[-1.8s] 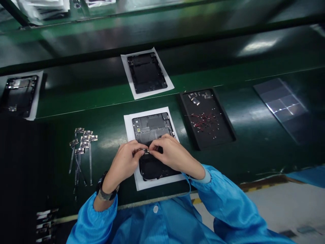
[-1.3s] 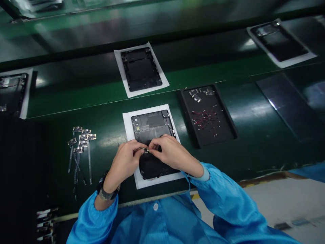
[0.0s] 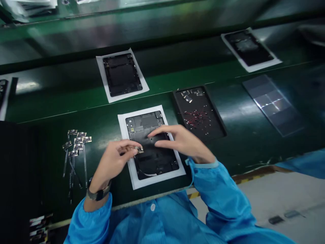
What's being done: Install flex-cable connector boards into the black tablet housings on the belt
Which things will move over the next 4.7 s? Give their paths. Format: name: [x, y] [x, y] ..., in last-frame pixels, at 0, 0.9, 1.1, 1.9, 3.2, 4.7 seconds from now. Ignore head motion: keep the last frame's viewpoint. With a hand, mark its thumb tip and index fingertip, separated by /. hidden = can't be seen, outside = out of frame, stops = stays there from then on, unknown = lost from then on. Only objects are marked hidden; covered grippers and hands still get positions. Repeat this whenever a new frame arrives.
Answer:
connector board with flex cable: [139, 149] [132, 130] [133, 130] [135, 131] [158, 158] [119, 85]
left hand: [136, 148]/[139, 146] [136, 136]/[131, 133] [137, 136]/[131, 133] [139, 138]/[134, 133] [167, 161]/[162, 158] [136, 116]/[136, 112]
right hand: [157, 143]/[154, 142] [170, 164]/[168, 158] [167, 164]/[166, 160] [162, 155]/[161, 159] [166, 162]/[167, 166] [164, 151]/[157, 146]

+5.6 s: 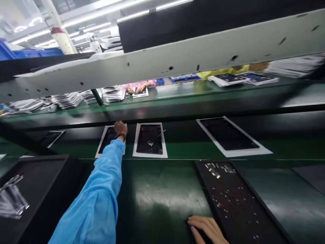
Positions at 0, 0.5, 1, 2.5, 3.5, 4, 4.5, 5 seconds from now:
black tablet housing on white sheet: [117, 144] [110, 142] [125, 147] [162, 218] stops

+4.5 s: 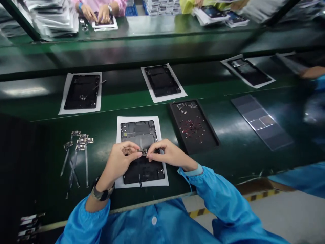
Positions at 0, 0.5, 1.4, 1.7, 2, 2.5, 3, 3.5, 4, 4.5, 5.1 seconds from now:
connector board with flex cable: [143, 152] [144, 156] [144, 159] [146, 159] [146, 158] [113, 134] [136, 150] [152, 162] [156, 170] [156, 172] [156, 173]
left hand: [142, 153]/[140, 150] [143, 156]/[140, 156] [144, 158]/[140, 158] [145, 159]/[141, 159] [144, 157]/[141, 156] [118, 137]/[112, 135] [140, 153]/[137, 148] [154, 164]/[149, 159] [157, 169]/[152, 166] [158, 171]/[152, 169] [158, 172]/[152, 171]
right hand: [147, 156]/[149, 160] [149, 158]/[148, 162] [147, 160]/[147, 163] [148, 161]/[146, 162] [150, 158]/[148, 158] [156, 155]/[156, 158] [155, 166]/[151, 167] [159, 169]/[157, 171] [157, 170]/[158, 172] [158, 172]/[157, 174] [156, 172]/[158, 175]

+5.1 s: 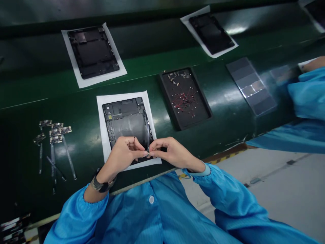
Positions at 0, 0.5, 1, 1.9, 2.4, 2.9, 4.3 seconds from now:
black tablet housing on white sheet: [127, 127] [127, 127] [127, 127] [124, 134] [104, 94] [87, 59] outside
black tablet housing on white sheet: [93, 52] [93, 52] [93, 52] [57, 41] [28, 31] [127, 125] [129, 135]
connector board with flex cable: [148, 154] [147, 152] [85, 71] stops
left hand: [149, 153]/[143, 152] [149, 151]/[143, 152] [119, 128]/[122, 127] [103, 99]/[106, 100] unknown
right hand: [148, 153]/[149, 155] [147, 153]/[150, 154] [112, 68]/[114, 69] unknown

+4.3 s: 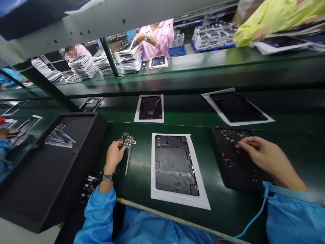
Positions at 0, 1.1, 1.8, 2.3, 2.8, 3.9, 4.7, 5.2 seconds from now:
connector board with flex cable: [121, 144] [142, 152] [180, 159] [180, 159] [173, 157] [182, 164] [181, 160] [181, 160]
left hand: [124, 147]/[124, 145] [147, 152]/[143, 145] [182, 158]/[181, 157] [183, 159]/[181, 158] [177, 158]/[173, 155] [181, 163]/[183, 167] [180, 159]/[177, 156] [181, 159]/[177, 156]
right hand: [238, 144]/[238, 145] [237, 144]/[235, 146] [235, 146]/[233, 149] [235, 150]/[230, 148] [224, 160]/[222, 163] [185, 165]/[185, 167] stops

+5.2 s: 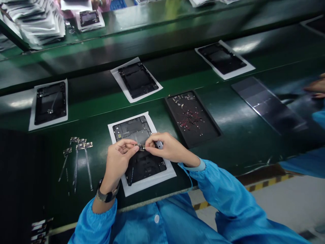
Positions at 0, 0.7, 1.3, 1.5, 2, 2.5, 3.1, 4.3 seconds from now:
connector board with flex cable: [142, 147] [142, 147] [143, 150] [144, 151] [144, 151] [96, 145] [135, 167] [152, 168]
left hand: [141, 147]/[137, 144] [141, 147]/[138, 144] [143, 150]/[140, 148] [143, 151]/[141, 148] [143, 151]/[141, 149] [101, 147]/[95, 141] [137, 166]/[132, 164] [153, 166]/[146, 166]
right hand: [147, 148]/[148, 150] [146, 149]/[148, 152] [147, 153]/[149, 155] [147, 154]/[149, 156] [146, 154]/[148, 154] [152, 156]/[154, 154] [153, 162]/[152, 165] [154, 167]/[153, 170]

